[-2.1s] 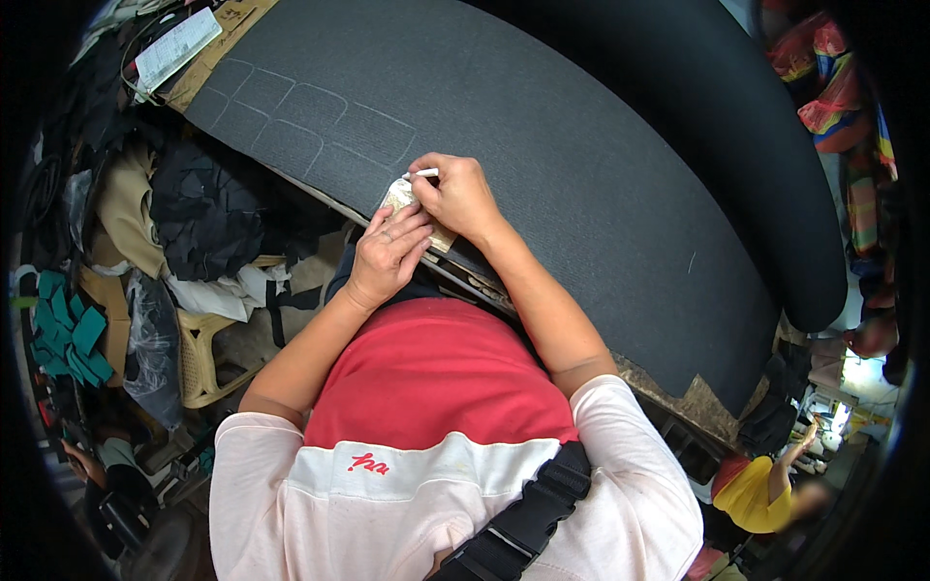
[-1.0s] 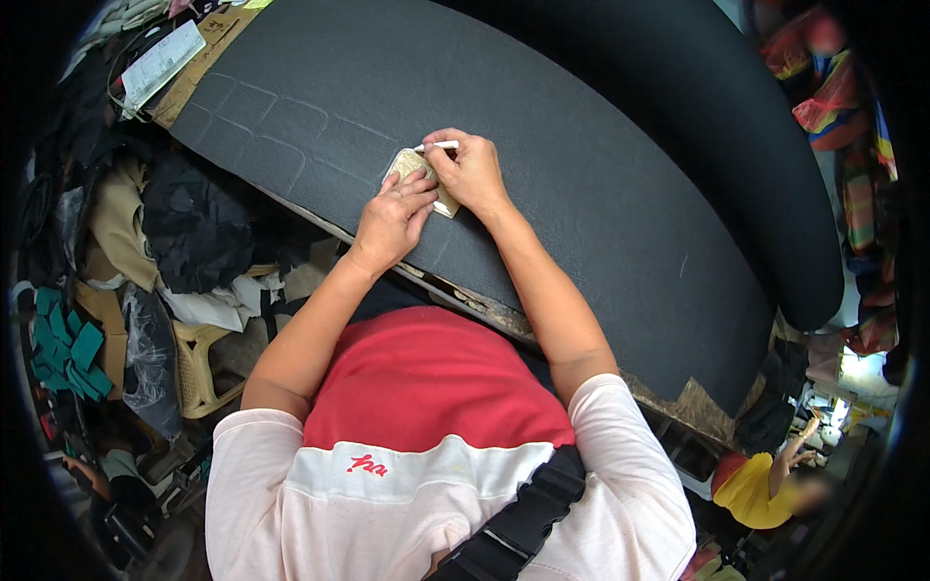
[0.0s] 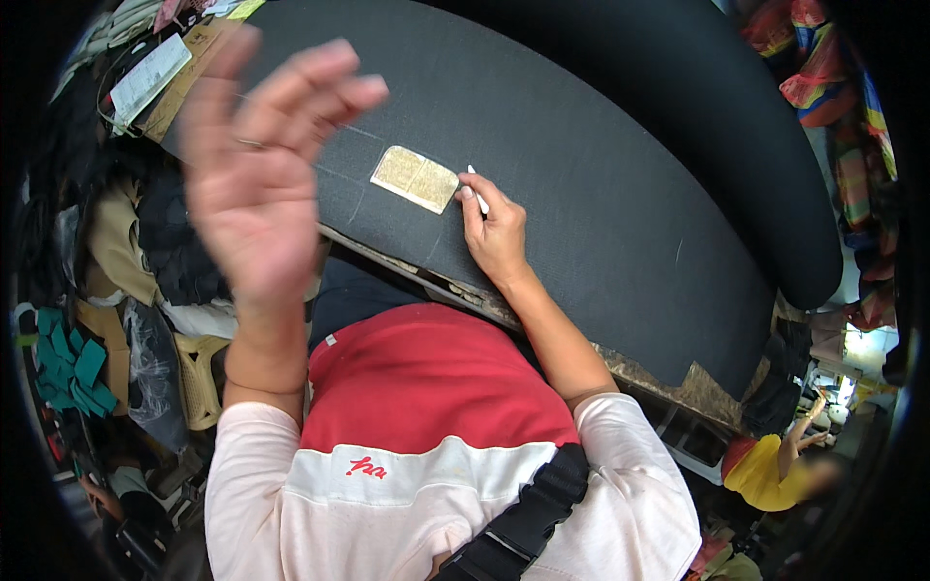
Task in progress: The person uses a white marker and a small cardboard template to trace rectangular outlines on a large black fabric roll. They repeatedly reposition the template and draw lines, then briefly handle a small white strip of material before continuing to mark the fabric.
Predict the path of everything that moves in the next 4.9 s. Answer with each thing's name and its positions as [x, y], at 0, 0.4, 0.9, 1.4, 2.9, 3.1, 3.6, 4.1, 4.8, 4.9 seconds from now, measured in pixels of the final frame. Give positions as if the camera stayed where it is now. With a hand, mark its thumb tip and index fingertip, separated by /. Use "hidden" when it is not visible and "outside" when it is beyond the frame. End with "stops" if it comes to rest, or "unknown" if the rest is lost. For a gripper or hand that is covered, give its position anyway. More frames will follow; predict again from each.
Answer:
small tan cardboard template: [416, 179] [424, 178] [464, 188] [487, 249] [473, 256] stops
white marker: [478, 190] [462, 172] [502, 180] [517, 229] [533, 234] [498, 232] [525, 250] [518, 301] [491, 177] [493, 177]
right hand: [458, 193]/[461, 177] [432, 211]/[450, 170] [460, 221]/[487, 188] [508, 270]/[507, 232] [519, 230]/[518, 222] [486, 231]/[485, 222] [511, 247]/[512, 241] [511, 291]/[513, 287] [487, 180]/[484, 175] [486, 180]/[484, 175]

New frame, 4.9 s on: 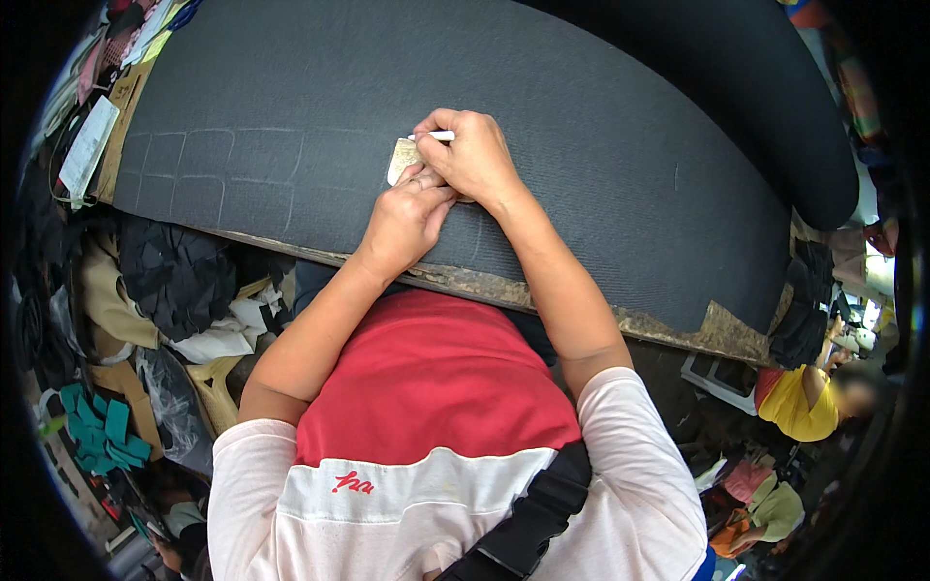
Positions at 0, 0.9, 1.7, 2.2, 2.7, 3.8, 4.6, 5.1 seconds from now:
small tan cardboard template: [421, 163] [497, 167] [514, 242] [514, 242] [522, 208] [525, 190] [610, 237] [594, 270]
white marker: [433, 135] [556, 193] [544, 219] [544, 227] [612, 259] [575, 238] [643, 280] [648, 264]
left hand: [446, 200]/[456, 188] [478, 153]/[473, 156] [514, 284]/[534, 272] [515, 281]/[535, 272] [521, 235]/[538, 229] [529, 219]/[545, 202] [605, 213]/[586, 196] [564, 296]/[583, 286]
right hand: [424, 141]/[423, 135] [524, 200]/[541, 176] [530, 219]/[528, 207] [537, 223]/[537, 213] [600, 251]/[599, 248] [572, 234]/[569, 230] [610, 253]/[630, 233] [627, 264]/[643, 248]

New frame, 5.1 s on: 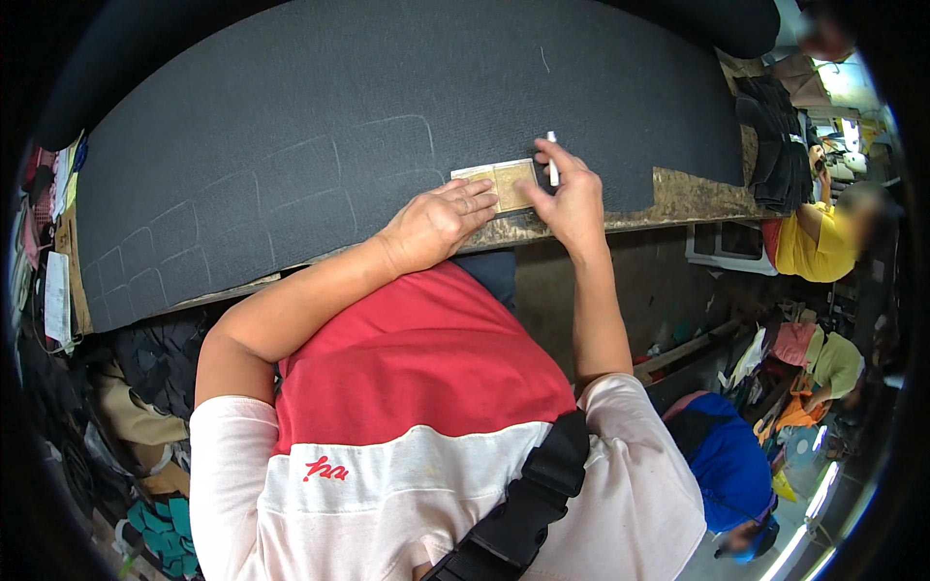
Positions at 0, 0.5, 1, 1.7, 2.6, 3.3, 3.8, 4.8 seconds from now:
small tan cardboard template: [496, 189] [489, 193] [489, 193] [481, 144] [482, 141] stops
white marker: [552, 158] [491, 171] [550, 175] [531, 134] [536, 120] [509, 127] stops
left hand: [478, 228]/[492, 210] [475, 225]/[485, 210] [476, 223]/[483, 212] [466, 173]/[477, 162] [467, 168]/[474, 159] [295, 112]/[276, 100] [84, 298]/[90, 296] [149, 243]/[164, 240]
right hand: [529, 168]/[539, 145] [477, 166]/[474, 161] [540, 166]/[540, 164] [516, 124]/[513, 124] [527, 115]/[526, 117] [489, 148]/[496, 118] stops

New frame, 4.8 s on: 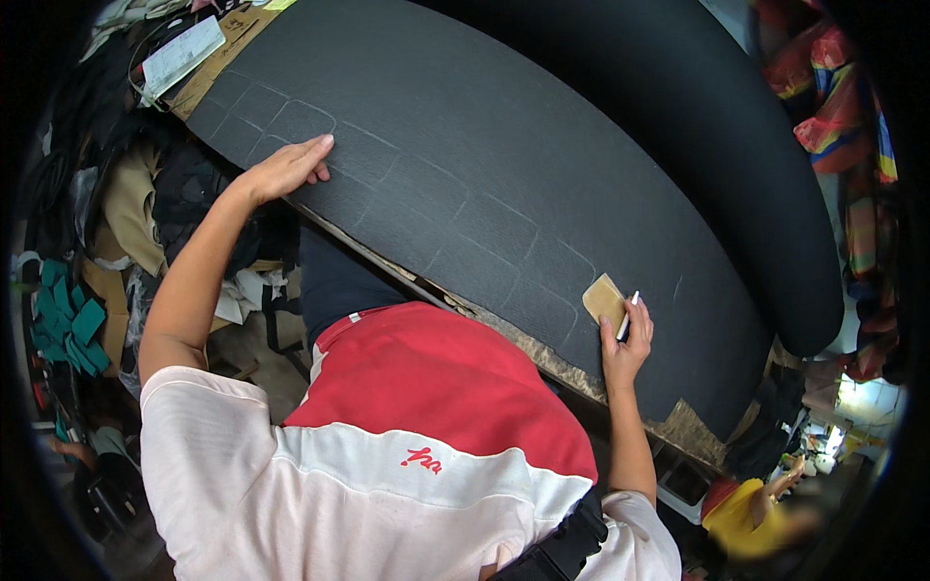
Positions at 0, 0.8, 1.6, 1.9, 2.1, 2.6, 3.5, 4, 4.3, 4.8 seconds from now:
small tan cardboard template: [606, 304] [603, 303] [676, 359] [638, 350] [632, 348] [626, 361] [625, 369] [625, 369] [643, 337] [641, 330]
white marker: [628, 317] [625, 315] [685, 383] [638, 381] [655, 387] [653, 372] [634, 359] [641, 408] [663, 395] [659, 325]
left hand: [332, 134]/[327, 139] [441, 234]/[450, 197] [561, 337]/[585, 322] [584, 349]/[605, 337] [584, 347]/[604, 337] [597, 349]/[606, 339] [599, 393]/[610, 389] [601, 384]/[624, 386] [622, 351]/[642, 357] [623, 350]/[642, 358]
right hand: [605, 317]/[626, 304] [600, 317]/[625, 303] [678, 375]/[692, 372] [630, 369]/[646, 368] [637, 377]/[656, 374] [619, 366]/[655, 360] [631, 354]/[630, 349] [638, 401]/[636, 401] [665, 385]/[658, 384] [658, 323]/[656, 318]

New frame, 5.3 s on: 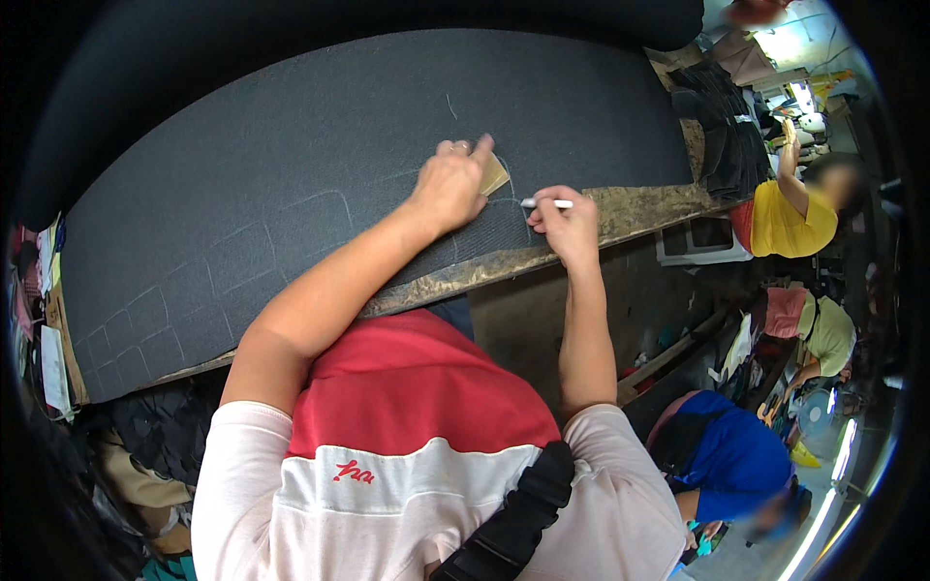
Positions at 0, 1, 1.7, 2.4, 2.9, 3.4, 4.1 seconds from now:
small tan cardboard template: [482, 176] [554, 219] [551, 218] [535, 178] [535, 177] [535, 177] [595, 174]
white marker: [548, 203] [618, 197] [597, 196] [587, 184] [550, 153] [575, 199] [635, 169]
left hand: [479, 189]/[478, 163] [534, 248]/[555, 229] [530, 249]/[552, 230] [515, 201]/[540, 189] [513, 200]/[541, 189] [521, 199]/[539, 177] [594, 247]/[592, 227]
right hand: [536, 194]/[532, 197] [611, 190]/[607, 185] [590, 187]/[584, 189] [580, 173]/[577, 176] [543, 150]/[543, 151] [567, 194]/[567, 198] [613, 168]/[622, 152]

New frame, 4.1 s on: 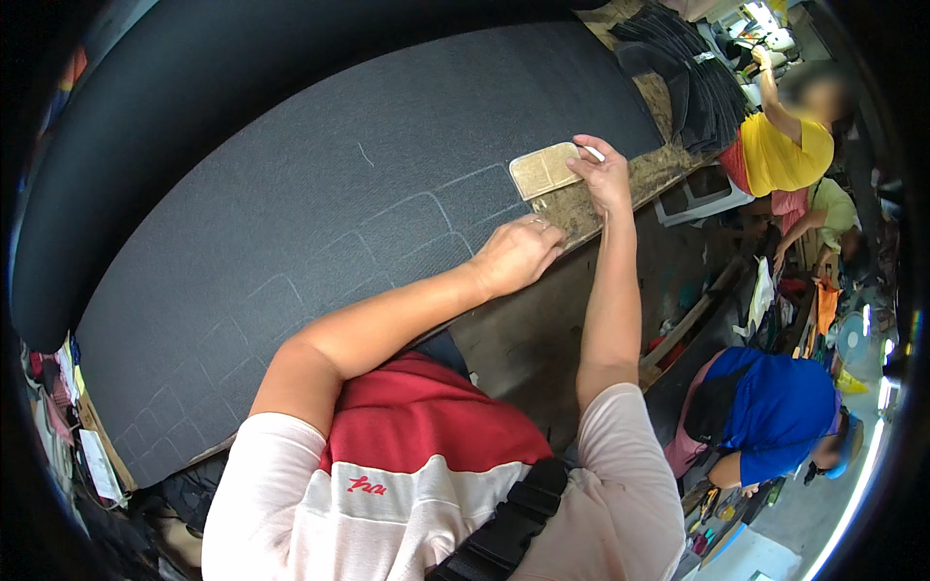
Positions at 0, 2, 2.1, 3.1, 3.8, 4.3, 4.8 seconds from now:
small tan cardboard template: [548, 170] [579, 151] [584, 150] [586, 151] [586, 151] [587, 140] [627, 141]
white marker: [591, 151] [607, 187] [616, 182] [576, 140] [615, 165] [612, 190] [655, 140]
left hand: [559, 253]/[554, 232] [564, 146]/[564, 158] [573, 162]/[570, 173] unknown
right hand: [566, 158]/[572, 137] [590, 166]/[603, 162] [597, 160]/[612, 156] [571, 137]/[571, 137] [611, 157]/[612, 161] [599, 166]/[608, 168] [642, 138]/[650, 129]

